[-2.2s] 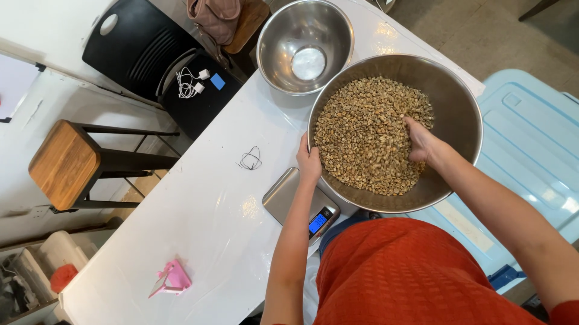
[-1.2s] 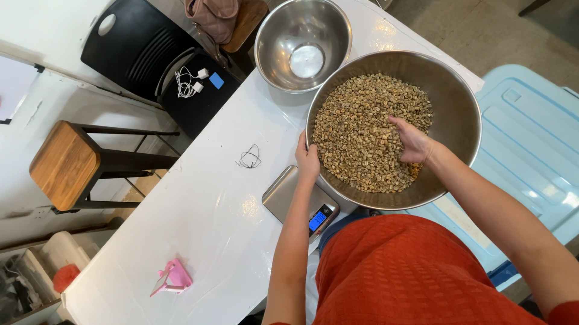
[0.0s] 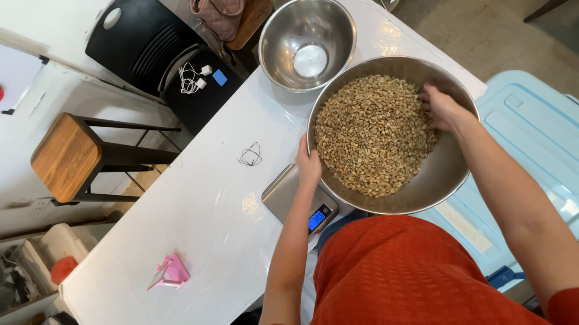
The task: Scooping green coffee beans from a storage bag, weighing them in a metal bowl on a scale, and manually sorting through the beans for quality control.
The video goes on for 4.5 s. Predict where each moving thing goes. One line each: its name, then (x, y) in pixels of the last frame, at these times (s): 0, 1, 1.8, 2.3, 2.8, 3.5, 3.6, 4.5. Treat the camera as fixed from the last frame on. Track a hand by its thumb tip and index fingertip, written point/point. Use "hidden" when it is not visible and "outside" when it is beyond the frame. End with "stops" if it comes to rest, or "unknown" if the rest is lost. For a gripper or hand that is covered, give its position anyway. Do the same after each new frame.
left hand: (314, 152)/(308, 131) (312, 138)/(313, 116) (310, 142)/(301, 129) (308, 147)/(300, 130) (307, 134)/(303, 116) stops
right hand: (425, 81)/(416, 95) (397, 121)/(388, 136) (380, 108)/(356, 127) (425, 82)/(412, 93) (405, 111)/(397, 123) (392, 111)/(396, 125) (394, 111)/(394, 125) (394, 107)/(371, 124)

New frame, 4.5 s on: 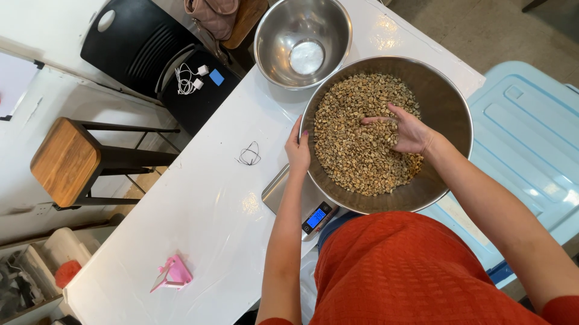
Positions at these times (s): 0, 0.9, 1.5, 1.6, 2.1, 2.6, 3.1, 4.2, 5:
left hand: (304, 133)/(300, 115) (307, 164)/(298, 149) (298, 138)/(294, 123) (298, 139)/(293, 123) (298, 139)/(293, 124) (298, 139)/(293, 123) (300, 148)/(294, 136) (296, 145)/(291, 129) (298, 145)/(292, 130)
right hand: (392, 103)/(368, 121) (426, 71)/(408, 82) (385, 110)/(382, 124) (384, 113)/(377, 129) (388, 121)/(380, 133) (377, 116)/(358, 130) (388, 104)/(377, 113) (380, 120)/(379, 136) (372, 115)/(359, 130)

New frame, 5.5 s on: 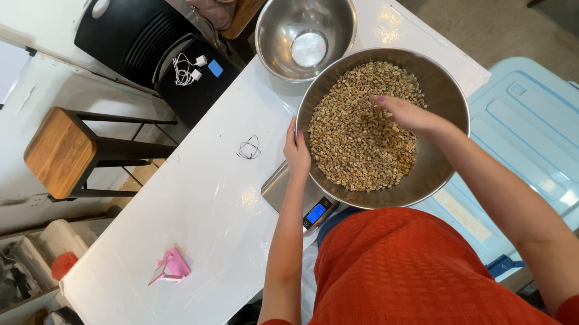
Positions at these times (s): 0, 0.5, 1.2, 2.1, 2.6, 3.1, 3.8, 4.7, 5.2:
left hand: (297, 133)/(292, 117) (300, 150)/(292, 134) (296, 132)/(290, 114) (295, 132)/(289, 115) (295, 135)/(289, 120) (299, 152)/(290, 138) (295, 133)/(290, 117) (295, 133)/(290, 118) (305, 164)/(289, 150)
right hand: (378, 95)/(371, 97) (393, 92)/(399, 103) (390, 112)/(381, 126) (384, 110)/(370, 125) (377, 105)/(354, 122) (417, 74)/(413, 77) (400, 103)/(389, 116) (386, 99)/(370, 114) (369, 89)/(358, 100)

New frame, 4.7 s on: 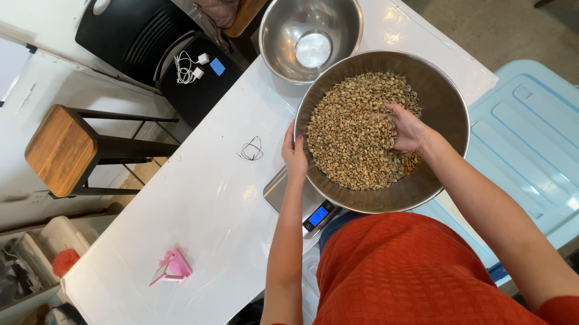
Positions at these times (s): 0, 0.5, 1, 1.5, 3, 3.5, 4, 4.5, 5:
left hand: (298, 136)/(292, 120) (307, 168)/(291, 153) (297, 129)/(292, 109) (298, 124)/(293, 103) (305, 158)/(294, 142) (303, 121)/(302, 100) (302, 121)/(302, 102) stops
right hand: (390, 102)/(373, 117) (374, 94)/(362, 104) (396, 86)/(396, 99) (397, 110)/(386, 124) (382, 81)/(376, 87) (402, 94)/(403, 106) (393, 108)/(387, 121) (383, 105)/(384, 116) (381, 101)/(356, 121)

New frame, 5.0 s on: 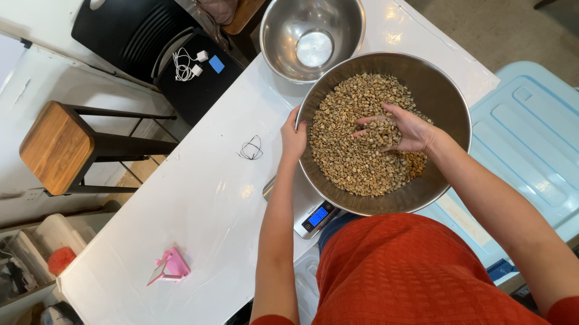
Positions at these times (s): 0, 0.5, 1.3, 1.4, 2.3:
left hand: (303, 121)/(304, 104) (304, 150)/(293, 135) (299, 143)/(297, 129) stops
right hand: (384, 102)/(358, 121) (395, 86)/(377, 96) (386, 121)/(374, 134) (380, 118)/(368, 134) (376, 109)/(356, 115)

